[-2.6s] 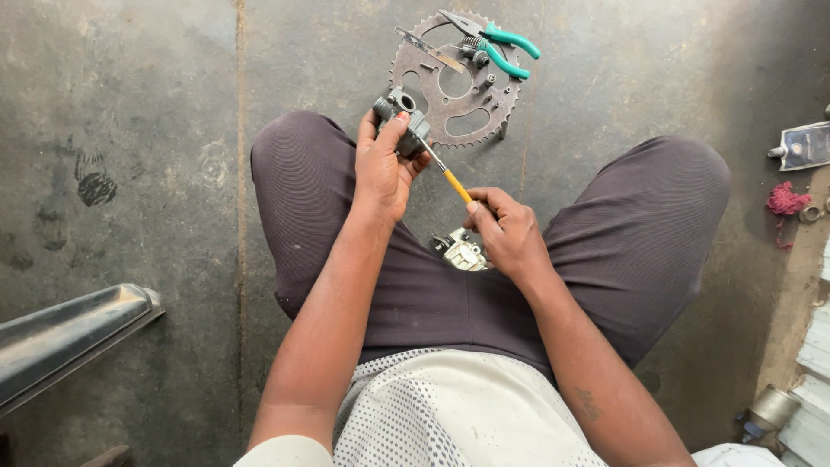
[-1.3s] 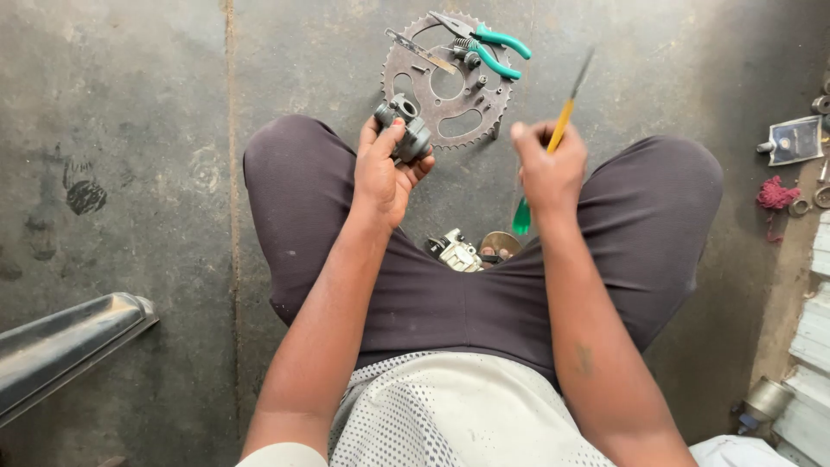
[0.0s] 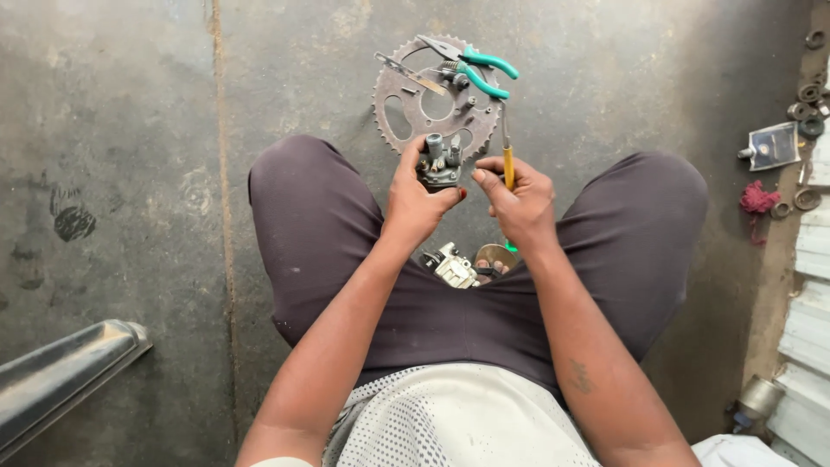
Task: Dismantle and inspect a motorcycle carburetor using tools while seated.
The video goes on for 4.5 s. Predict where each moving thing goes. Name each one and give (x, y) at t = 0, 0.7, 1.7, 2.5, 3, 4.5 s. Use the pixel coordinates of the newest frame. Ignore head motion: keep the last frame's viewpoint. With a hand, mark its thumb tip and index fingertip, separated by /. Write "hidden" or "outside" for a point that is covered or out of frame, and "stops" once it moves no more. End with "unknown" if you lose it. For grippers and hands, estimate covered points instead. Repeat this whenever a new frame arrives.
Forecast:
grey metal carburetor body: (440, 163) (448, 172) (443, 168) (444, 167) (444, 167) (348, 120)
screwdriver with green handle and yellow shaft: (508, 179) (487, 191) (482, 183) (485, 184) (484, 185) (467, 191)
left hand: (464, 193)/(433, 139) (460, 196)/(436, 140) (454, 186)/(432, 138) (452, 184)/(430, 135) (454, 184)/(431, 134) (326, 116)/(336, 95)
right hand: (477, 172)/(480, 166) (469, 186)/(467, 174) (455, 182)/(462, 181) (456, 180)/(464, 179) (459, 179)/(464, 177) (474, 238)/(479, 205)

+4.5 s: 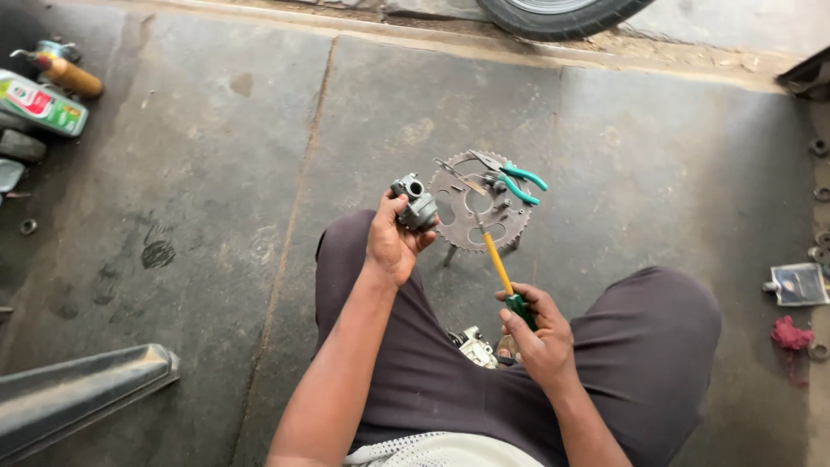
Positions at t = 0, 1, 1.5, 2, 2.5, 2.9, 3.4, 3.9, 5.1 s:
grey metal carburetor body: (415, 202) (425, 212) stops
screwdriver with green handle and yellow shaft: (503, 272) (478, 278) (478, 279) (479, 279) (482, 275) (480, 277) (478, 275) (479, 274) (475, 289)
left hand: (401, 197)/(409, 184) (410, 203)/(430, 206) (411, 204)/(430, 206) (411, 203)/(429, 206) (414, 203)/(426, 203) stops
right hand: (505, 314)/(512, 285) (503, 310)/(501, 292) (502, 309)/(499, 293) (506, 307)/(504, 290) (501, 308)/(506, 287) (499, 309)/(502, 289) (493, 306)/(497, 285) (493, 307)/(497, 286) (495, 311)/(481, 301)

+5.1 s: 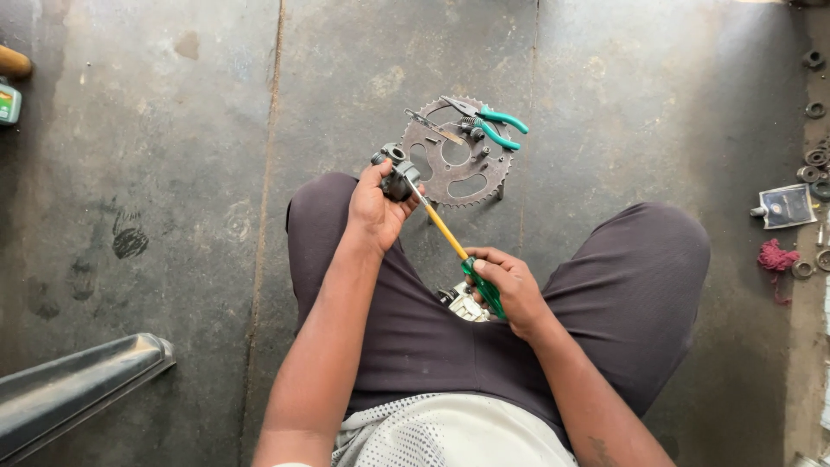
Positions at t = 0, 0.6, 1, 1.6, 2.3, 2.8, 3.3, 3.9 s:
grey metal carburetor body: (397, 173) (452, 211) (454, 209) (451, 212) (455, 205) (459, 219) (466, 208) (462, 207)
screwdriver with green handle and yellow shaft: (455, 245) (482, 219) (484, 216) (478, 222) (490, 216) (502, 213) (492, 213) (491, 218)
left hand: (386, 164)/(395, 163) (447, 204)/(445, 194) (446, 204)/(442, 189) (444, 206)/(439, 187) (429, 190)/(458, 197) (432, 194)/(446, 184) (429, 191)/(463, 185) (444, 193)/(461, 189)
right hand: (478, 265)/(463, 256) (469, 226)/(476, 220) (469, 224)/(478, 219) (467, 223)/(476, 217) (470, 211)/(471, 192) (480, 206)/(478, 197) (462, 219)/(475, 191) (460, 224)/(469, 196)

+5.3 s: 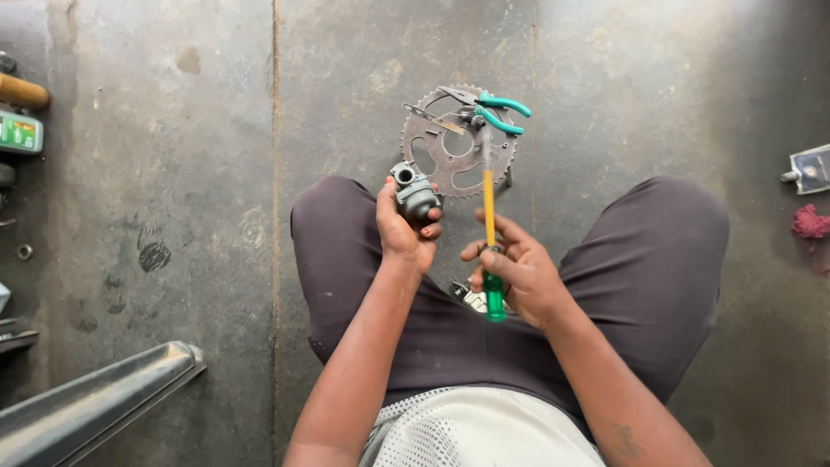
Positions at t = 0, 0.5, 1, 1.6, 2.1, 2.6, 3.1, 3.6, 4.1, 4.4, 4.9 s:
grey metal carburetor body: (414, 193) (403, 191) (402, 195) (407, 191) (408, 193) (411, 193) (416, 193) (435, 203) (435, 206) (439, 204) (423, 193)
screwdriver with green handle and yellow shaft: (490, 227) (451, 271) (448, 275) (453, 275) (455, 285) (455, 279) (456, 286) (461, 284) (463, 288) (464, 286) (521, 276)
left hand: (387, 180)/(414, 179) (380, 185)/(407, 181) (380, 192)/(409, 186) (384, 189)/(398, 172) (384, 188)/(401, 174) (387, 189)/(402, 176) (394, 188)/(407, 176) (413, 196)/(425, 186) (414, 199)/(423, 188) (420, 199)/(428, 189) (401, 186)/(419, 186)
right hand: (484, 252)/(480, 215) (468, 310)/(462, 270) (468, 312)/(460, 278) (467, 304)/(462, 275) (477, 294)/(454, 282) (466, 301)/(458, 273) (466, 293)/(450, 283) (456, 285)/(453, 279) (454, 289)/(450, 273) (455, 286)/(451, 270) (519, 251)/(503, 245)

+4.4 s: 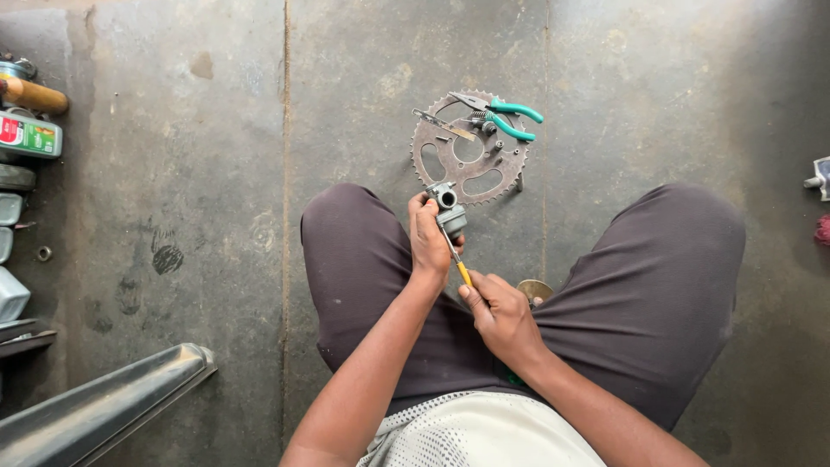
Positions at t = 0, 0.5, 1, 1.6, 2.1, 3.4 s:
grey metal carburetor body: (449, 208) (433, 196) (432, 197) (425, 196) stops
screwdriver with green handle and yellow shaft: (473, 291) (531, 281) (529, 258) (471, 273) (467, 275) (471, 282)
left hand: (430, 203)/(438, 193) (411, 189)/(429, 190) (410, 185)/(431, 190) (400, 188)/(426, 194) (397, 189)/(422, 193) (404, 187)/(411, 182)
right hand: (463, 290)/(460, 274) (529, 256)/(513, 249) (518, 270)/(531, 241) (481, 306)/(486, 273) (479, 307)/(482, 277) (489, 294)/(470, 286)

